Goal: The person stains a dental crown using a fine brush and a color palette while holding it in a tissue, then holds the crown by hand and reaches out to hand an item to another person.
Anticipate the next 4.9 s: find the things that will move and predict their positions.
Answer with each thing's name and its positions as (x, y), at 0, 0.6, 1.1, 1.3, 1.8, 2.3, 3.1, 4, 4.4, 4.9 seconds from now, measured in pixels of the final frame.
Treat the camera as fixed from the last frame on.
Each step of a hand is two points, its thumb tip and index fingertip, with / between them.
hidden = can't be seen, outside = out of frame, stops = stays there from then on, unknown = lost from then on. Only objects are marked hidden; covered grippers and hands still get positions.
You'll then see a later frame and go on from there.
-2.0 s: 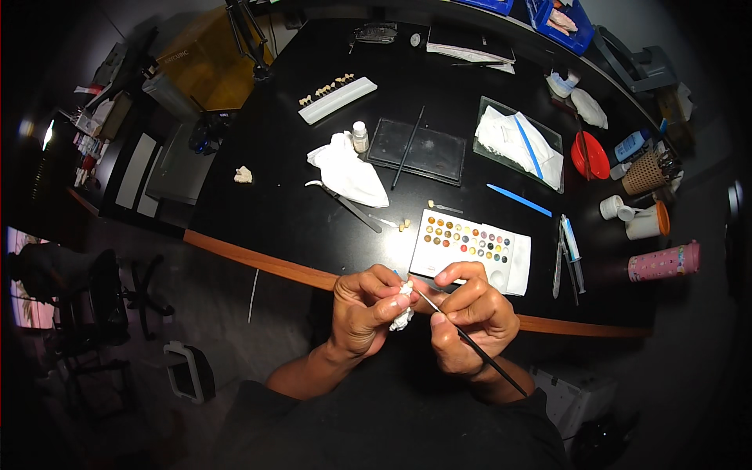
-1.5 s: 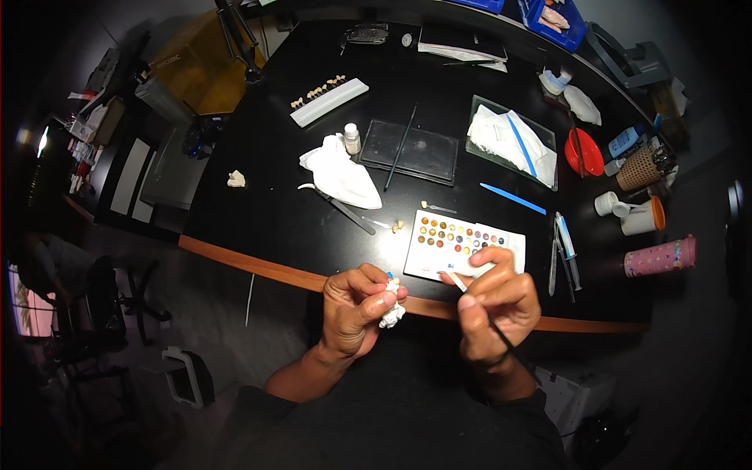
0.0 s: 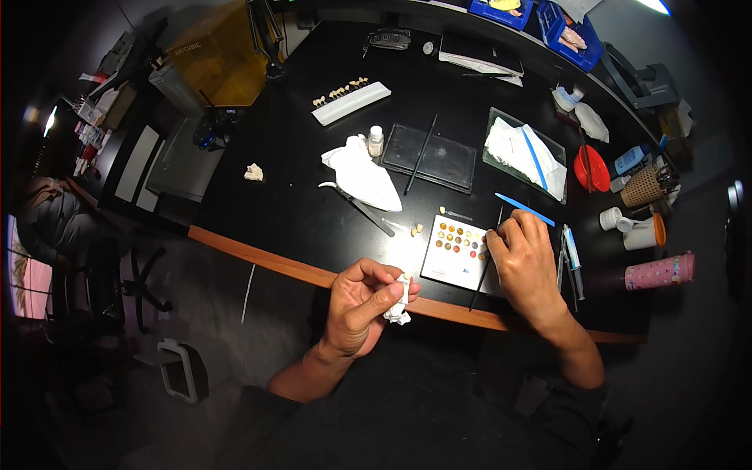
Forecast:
dental crown in a crumpled white tissue: (399, 300) (399, 297) (399, 292) (397, 290) (392, 279) (373, 270) (330, 242) (277, 213) (233, 195) (257, 191)
left hand: (396, 288)/(387, 278) (391, 286)/(378, 278) (395, 281)/(378, 275) (394, 281)/(378, 277) (383, 266)/(369, 264) (365, 252)/(354, 249) (318, 223)/(310, 217) (264, 197)/(260, 191) (219, 178)/(214, 174) (250, 176)/(240, 175)
right hand: (500, 248)/(499, 234) (489, 388)/(476, 372) outside outside outside outside (596, 325)/(599, 307) (560, 265)/(560, 258) (575, 289)/(574, 282) (569, 285)/(568, 280)

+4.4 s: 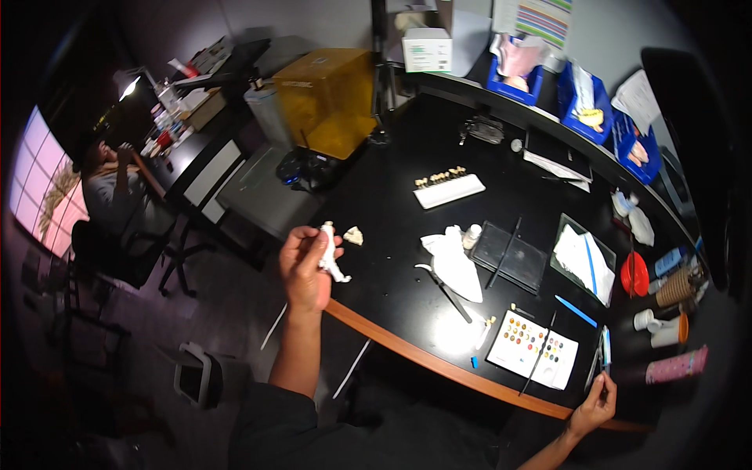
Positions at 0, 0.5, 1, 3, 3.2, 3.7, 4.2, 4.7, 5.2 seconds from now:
dental crown in a crumpled white tissue: (330, 255) (361, 261) (322, 225) hidden hidden hidden hidden hidden hidden
tooth shade tab on a thin stick: (522, 311) (522, 311) (522, 311) (522, 311) (522, 311) (522, 311) (522, 311) (510, 304) (408, 333)
left hand: (320, 235)/(315, 229) (357, 245)/(348, 241) (319, 209)/(315, 199) (163, 163)/(163, 155) (157, 161)/(154, 152) unknown
right hand: (602, 378)/(602, 372) (597, 375)/(596, 370) (594, 379)/(594, 374) (606, 386)/(605, 386) (603, 387)/(602, 387) (606, 388)/(605, 389) (556, 327)/(559, 321) (514, 308)/(509, 300) (434, 345)/(439, 335)

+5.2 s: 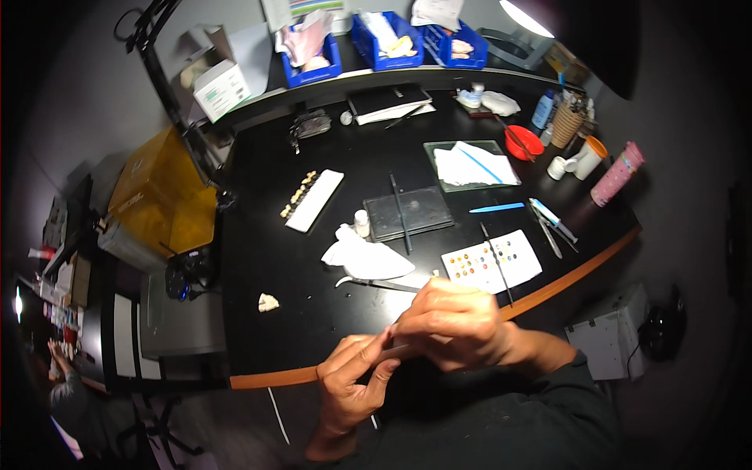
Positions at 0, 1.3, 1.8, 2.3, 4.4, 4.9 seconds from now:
right hand: (407, 335)/(404, 326) (362, 354)/(359, 352) (365, 359)/(361, 355) stops

